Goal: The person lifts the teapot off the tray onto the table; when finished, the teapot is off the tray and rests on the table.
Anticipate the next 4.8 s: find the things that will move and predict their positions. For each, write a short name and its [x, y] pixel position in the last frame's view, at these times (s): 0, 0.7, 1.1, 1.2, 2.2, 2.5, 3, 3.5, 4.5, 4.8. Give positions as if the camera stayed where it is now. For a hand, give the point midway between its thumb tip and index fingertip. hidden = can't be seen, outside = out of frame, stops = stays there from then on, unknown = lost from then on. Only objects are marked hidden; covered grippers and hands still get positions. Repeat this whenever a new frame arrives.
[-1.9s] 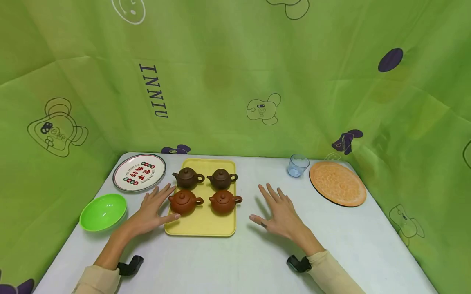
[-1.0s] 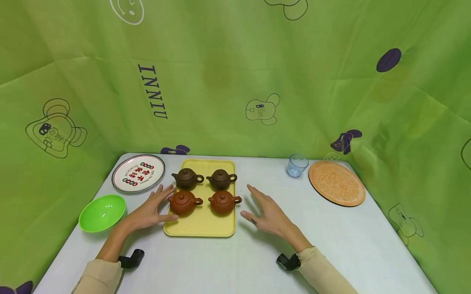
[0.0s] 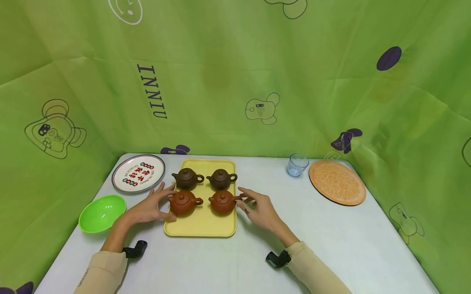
reddish-brown clay teapot: [223, 202] [223, 202] [222, 202] [223, 202] [223, 202] [225, 200] [234, 195] [246, 191] [252, 183] [252, 183]
right hand: [237, 196] [236, 198] [236, 199] [236, 199] [236, 199] [238, 198] [247, 193] [260, 189] [266, 182] [266, 181]

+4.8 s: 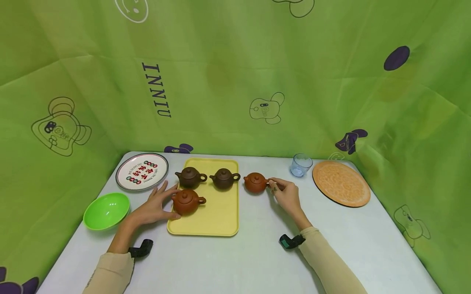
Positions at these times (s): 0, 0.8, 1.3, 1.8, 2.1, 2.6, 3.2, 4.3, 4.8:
right hand: [269, 181] [269, 178] [269, 179] [270, 176] [269, 175] [261, 174] [237, 184] [203, 202] [198, 203]

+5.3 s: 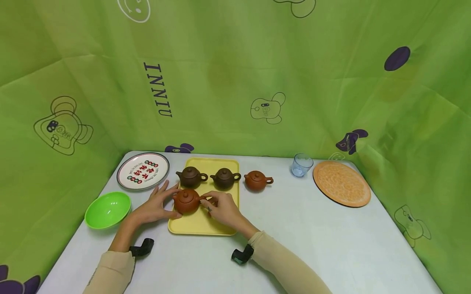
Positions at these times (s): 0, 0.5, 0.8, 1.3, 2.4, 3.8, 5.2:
reddish-brown clay teapot: [187, 201] [187, 201] [187, 201] [188, 202] [214, 199] [255, 196] [282, 190]
right hand: [199, 201] [198, 200] [197, 200] [200, 199] [226, 197] [270, 194] [297, 189]

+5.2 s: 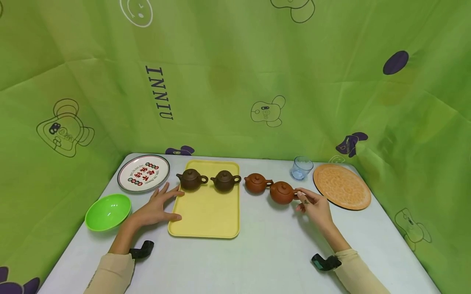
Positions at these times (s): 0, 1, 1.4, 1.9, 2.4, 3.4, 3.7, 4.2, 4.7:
right hand: [298, 192] [302, 188] [301, 187] [301, 186] [301, 185] [303, 180] [295, 180] [283, 182] [259, 186]

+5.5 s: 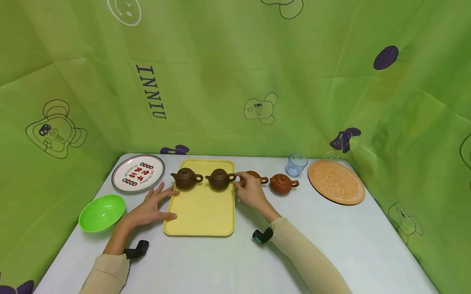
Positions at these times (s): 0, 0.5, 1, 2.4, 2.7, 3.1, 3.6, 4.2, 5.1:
dark brown clay teapot: [219, 179] [220, 178] [220, 179] [222, 181] [223, 183] [228, 188] [236, 192] [245, 195] [251, 198]
right hand: [233, 179] [231, 174] [230, 178] [234, 180] [237, 183] [242, 187] [251, 190] [261, 194] [267, 198]

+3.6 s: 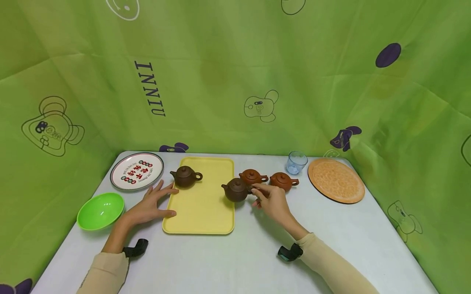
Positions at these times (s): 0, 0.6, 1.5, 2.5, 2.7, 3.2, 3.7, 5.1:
dark brown clay teapot: [236, 190] [245, 194] [251, 196] stops
right hand: [251, 189] [261, 193] [267, 196] [266, 198] [266, 198] [267, 196] [267, 190] [210, 179]

